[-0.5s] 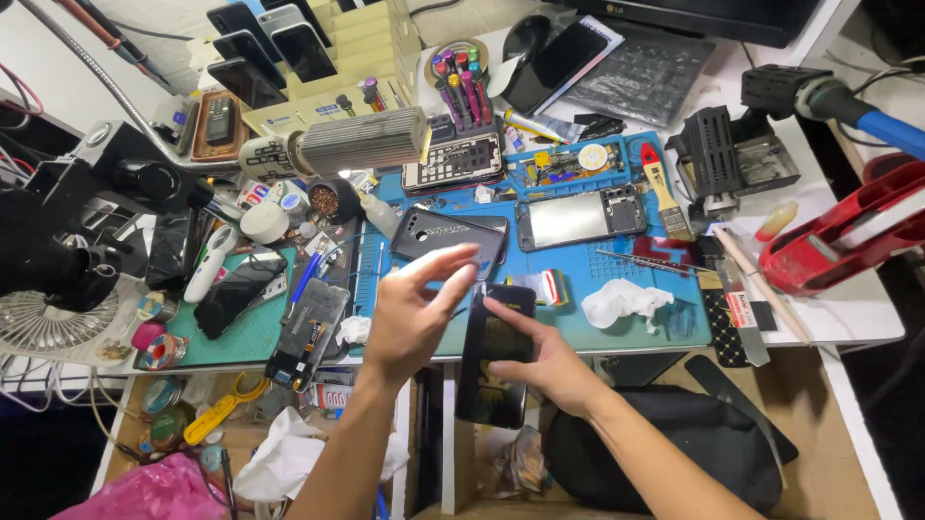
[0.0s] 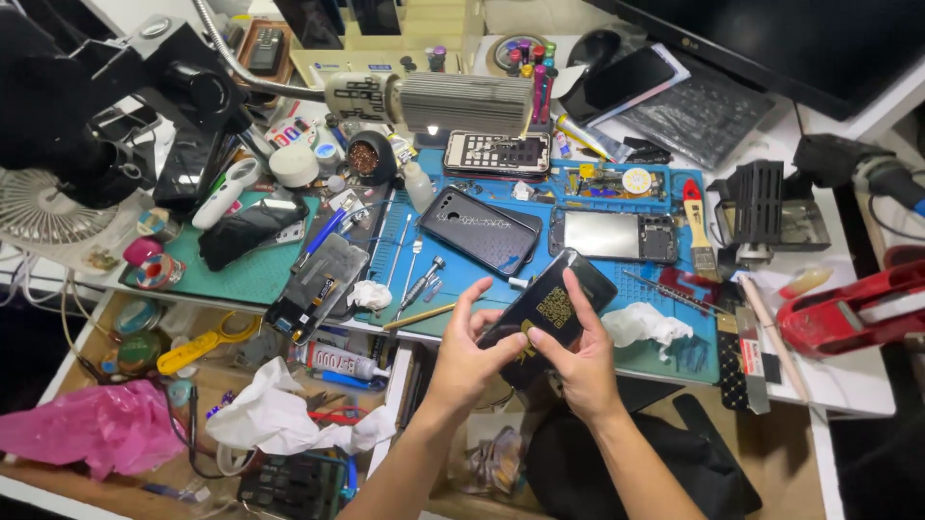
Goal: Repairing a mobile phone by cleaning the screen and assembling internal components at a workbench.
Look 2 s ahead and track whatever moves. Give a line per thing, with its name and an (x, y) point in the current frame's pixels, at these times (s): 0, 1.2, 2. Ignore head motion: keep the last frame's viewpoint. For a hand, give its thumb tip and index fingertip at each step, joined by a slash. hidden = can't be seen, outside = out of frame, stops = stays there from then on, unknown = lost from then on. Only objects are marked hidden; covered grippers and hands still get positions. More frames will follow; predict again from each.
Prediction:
black phone screen with gold logo: (548, 318) (522, 364) (522, 346)
left hand: (523, 341)/(486, 282) (519, 338)/(518, 212) (515, 276)/(513, 265)
right hand: (532, 331)/(570, 270) (535, 376)/(502, 349) (518, 353)/(500, 331)

